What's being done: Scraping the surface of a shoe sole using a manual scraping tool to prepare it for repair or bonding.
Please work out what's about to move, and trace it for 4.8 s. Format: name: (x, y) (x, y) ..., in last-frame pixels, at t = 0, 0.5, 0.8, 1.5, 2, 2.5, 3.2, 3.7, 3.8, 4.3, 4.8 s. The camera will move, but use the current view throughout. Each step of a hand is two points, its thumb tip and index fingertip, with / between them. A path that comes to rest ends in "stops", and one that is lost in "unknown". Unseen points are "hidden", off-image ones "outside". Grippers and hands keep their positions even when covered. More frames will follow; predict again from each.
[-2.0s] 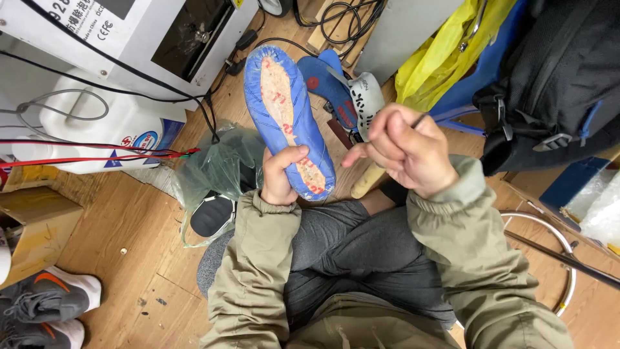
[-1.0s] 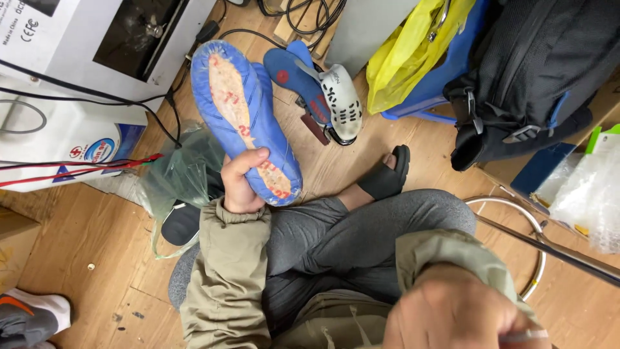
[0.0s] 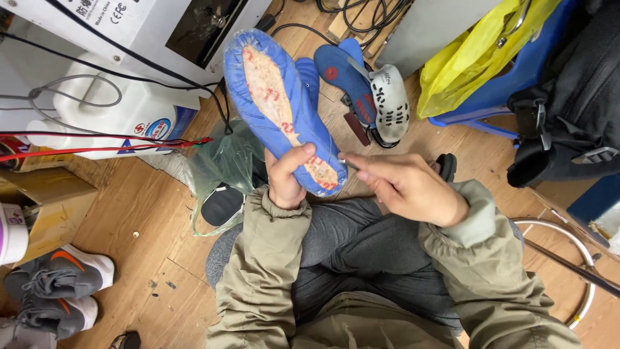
blue shoe with stripped sole: (282, 114) (300, 119) (304, 123) (314, 126) (322, 128) (324, 126) (329, 130) (323, 132) (327, 134) (333, 140) (329, 142)
wooden-handled scraping tool: (389, 172) (409, 150) (407, 150) (403, 152) (405, 155) (408, 150) (413, 148) (429, 122) (434, 123) (446, 122) (445, 121)
left hand: (311, 152)/(301, 122) (314, 165)/(321, 127) (310, 160)/(318, 123) (298, 147)/(322, 127) (305, 147)/(331, 129) (305, 145)/(332, 134) (315, 140)/(340, 124) (307, 151)/(328, 126) (311, 149)/(332, 124) (310, 149)/(336, 130) (303, 148)/(336, 137)
right hand: (367, 174)/(340, 157) (386, 165)/(351, 149) (381, 173)/(356, 158) (378, 164)/(358, 155) (372, 175)/(358, 154) (384, 153)/(364, 145) (392, 145)/(361, 146) (402, 101)/(388, 102) (402, 102)/(389, 103) (409, 105)/(395, 108) (409, 109)/(391, 110)

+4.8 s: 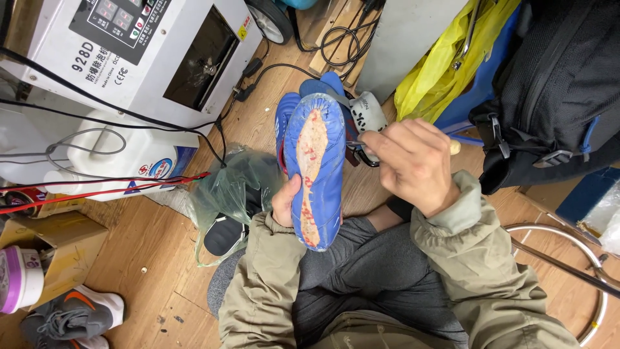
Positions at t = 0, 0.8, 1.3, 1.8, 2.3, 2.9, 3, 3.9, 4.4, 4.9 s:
left hand: (293, 177)/(322, 165) (296, 178)/(326, 163) (296, 177)/(325, 166) (297, 180)/(322, 170) (297, 179)/(321, 168) (299, 176)/(324, 167) (298, 177)/(324, 168) (298, 166)/(320, 136) (300, 176)/(325, 160) (300, 175)/(325, 166)
right hand: (371, 138)/(359, 139) (380, 148)/(356, 143) (379, 145)/(358, 146) (385, 145)/(359, 144) (383, 146)/(356, 143) (385, 144)/(365, 150) stops

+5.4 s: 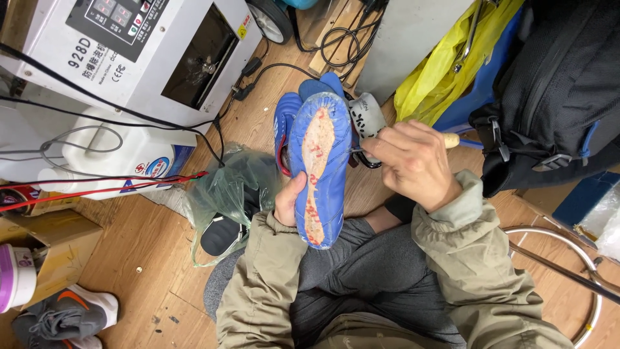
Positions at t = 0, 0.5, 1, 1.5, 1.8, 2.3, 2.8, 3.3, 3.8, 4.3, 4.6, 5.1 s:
blue shoe with stripped sole: (321, 169) (320, 169) (323, 182) (320, 201) (314, 201) stops
wooden-handled scraping tool: (404, 145) (402, 148) (379, 156) (379, 163) (391, 166) (391, 166) (393, 165) (392, 163) (388, 165) (393, 159) (387, 171) (390, 169)
left hand: (297, 175)/(323, 165) (297, 173)/(322, 161) (312, 188)/(333, 152) (320, 189)/(320, 173) (322, 181)/(312, 178) (322, 180)/(310, 178) (323, 177)/(309, 173) (323, 177)/(309, 173) (320, 176)/(308, 169) (318, 178)/(306, 169) (314, 179)/(306, 171) (317, 180)/(308, 174)
right hand: (381, 137)/(362, 147) (373, 139)/(359, 149) (363, 150)/(349, 152) (355, 166)/(336, 161) (359, 169)/(342, 165) (366, 171)/(344, 168) (369, 167)/(343, 165) (369, 162)/(346, 164) (364, 167)/(338, 167) (367, 155)/(350, 152) (355, 168)/(337, 161) (364, 168)/(339, 168)

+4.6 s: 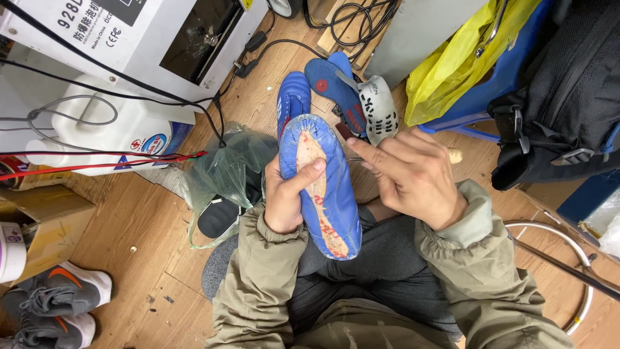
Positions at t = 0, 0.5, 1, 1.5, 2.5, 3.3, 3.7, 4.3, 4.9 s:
wooden-handled scraping tool: (405, 158) (407, 155) (407, 153) (405, 154) (413, 147) (397, 154) stops
right hand: (371, 153)/(351, 144) (380, 153)/(351, 152) (387, 155)/(353, 149) (382, 152)/(351, 150) (392, 133)/(373, 132) (371, 151)/(353, 154) (371, 150)/(352, 147) (376, 158)/(347, 155) (379, 154)/(348, 151)

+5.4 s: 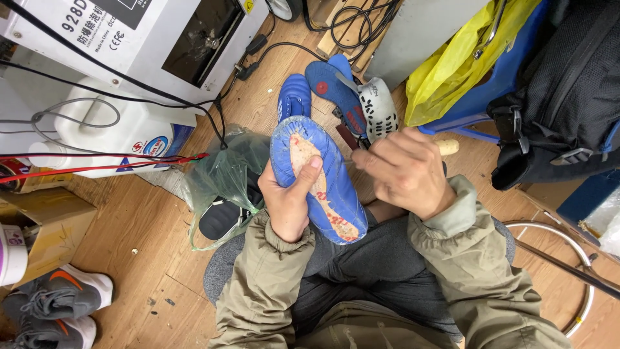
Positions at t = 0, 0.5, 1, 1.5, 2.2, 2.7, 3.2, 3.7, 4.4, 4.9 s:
blue shoe with stripped sole: (318, 179) (322, 181) (325, 181) (324, 180) (329, 182) stops
wooden-handled scraping tool: (401, 154) (404, 167) (414, 155) (413, 152) (416, 149) stops
left hand: (321, 163)/(305, 152) (323, 167)/(309, 159) (331, 166)/(317, 163) (331, 166)/(317, 159) (337, 167)/(322, 159) (334, 165)/(321, 157) (336, 165)/(322, 157) stops
right hand: (382, 154)/(350, 152) (372, 161)/(343, 155) (383, 157)/(349, 150) (384, 156)/(351, 148) (390, 153)/(356, 148) (390, 151)/(358, 149) (391, 151)/(358, 144) (396, 150)/(357, 153) (392, 153)/(360, 155) (393, 155)/(359, 153)

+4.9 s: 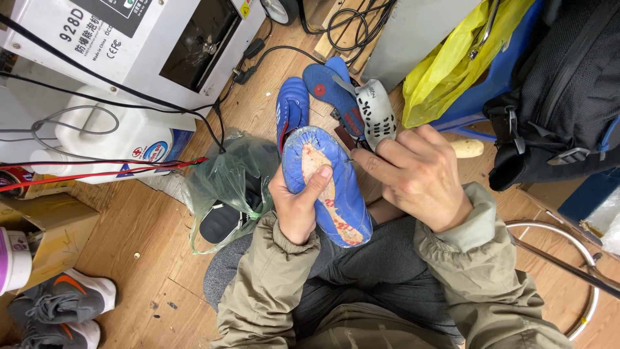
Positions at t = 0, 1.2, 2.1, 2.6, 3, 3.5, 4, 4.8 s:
blue shoe with stripped sole: (325, 186) (293, 174) (259, 158) (285, 131) (320, 151) (320, 153) (327, 152) (328, 148)
wooden-handled scraping tool: (415, 155) (387, 152) (366, 186) (378, 156) (361, 178) (360, 186) (367, 184) (372, 182)
left hand: (335, 169)/(320, 163) (268, 166)/(260, 157) (305, 183)/(257, 129) (267, 186)/(293, 136) (281, 165)/(317, 145) (287, 158)/(316, 135) (298, 166)/(315, 139) (303, 166)/(313, 135)
right hand: (388, 158)/(355, 156) (374, 144)/(361, 148) (360, 151)/(337, 137) (356, 162)/(351, 158) (332, 180)/(312, 186) (330, 191)/(312, 191) (334, 185)/(318, 187) (338, 179)/(326, 190)

